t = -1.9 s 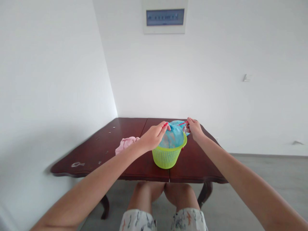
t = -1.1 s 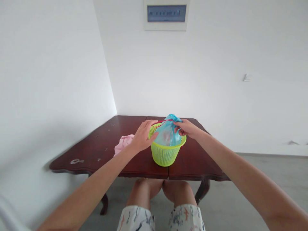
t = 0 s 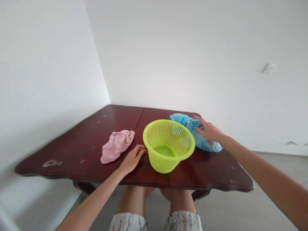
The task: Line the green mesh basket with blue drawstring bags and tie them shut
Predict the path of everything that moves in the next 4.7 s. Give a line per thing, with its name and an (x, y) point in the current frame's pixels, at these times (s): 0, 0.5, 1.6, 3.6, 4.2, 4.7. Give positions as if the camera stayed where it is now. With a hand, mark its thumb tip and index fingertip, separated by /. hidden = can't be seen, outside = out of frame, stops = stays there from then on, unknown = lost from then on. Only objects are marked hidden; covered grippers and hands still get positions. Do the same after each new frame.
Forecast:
right hand: (197, 128)/(194, 117) (195, 144)/(195, 135) (212, 145)/(213, 136) unknown

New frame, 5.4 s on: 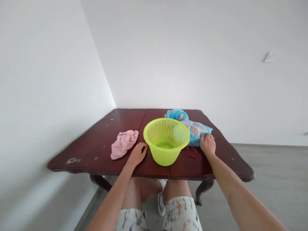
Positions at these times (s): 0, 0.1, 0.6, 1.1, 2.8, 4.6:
pink towel: (124, 143) (124, 143) (124, 143) (124, 143) (128, 140) (194, 146)
left hand: (146, 148)/(148, 147) (146, 148)/(148, 147) (146, 148)/(149, 147) (145, 148)/(148, 148) (132, 144)/(132, 139) (154, 167)/(148, 142)
right hand: (201, 135)/(204, 136) (201, 135)/(204, 136) (201, 135)/(204, 136) (201, 135)/(204, 136) (201, 137)/(204, 137) (193, 153)/(203, 138)

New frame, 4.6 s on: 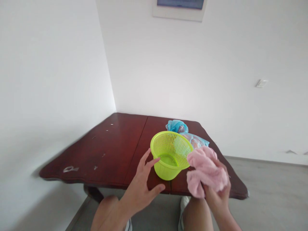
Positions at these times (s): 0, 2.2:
pink towel: (206, 171) (175, 159)
green mesh basket: (170, 155) (177, 151)
left hand: (163, 185)/(158, 159) (176, 165)/(164, 156)
right hand: (202, 175)/(211, 161) (160, 145)/(163, 146)

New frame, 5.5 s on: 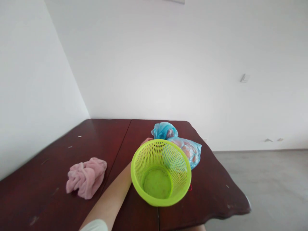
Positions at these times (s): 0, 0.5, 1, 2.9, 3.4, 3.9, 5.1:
blue drawstring bag: (164, 131) hidden hidden (157, 131) (154, 132) (156, 133) (153, 133)

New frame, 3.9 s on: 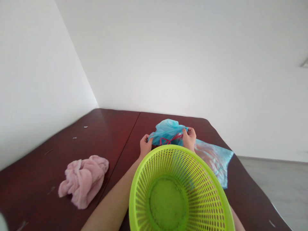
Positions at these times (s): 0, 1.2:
right hand: (183, 127)/(186, 130) (176, 124)/(178, 137)

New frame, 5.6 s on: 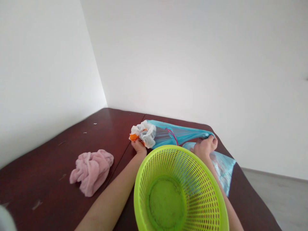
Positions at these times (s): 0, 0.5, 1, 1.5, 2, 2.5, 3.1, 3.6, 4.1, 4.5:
blue drawstring bag: (176, 134) (187, 136) (182, 138) (178, 135) (181, 134) (180, 137) (184, 130) (177, 137) stops
right hand: (211, 133)/(210, 135) (220, 133)/(219, 133) (199, 128)/(211, 124) (193, 127)/(198, 122) (201, 124)/(202, 122) (195, 128)/(191, 129) (216, 126)/(222, 124) (187, 138)/(200, 128) (183, 146)/(181, 144) (181, 142)/(180, 139)

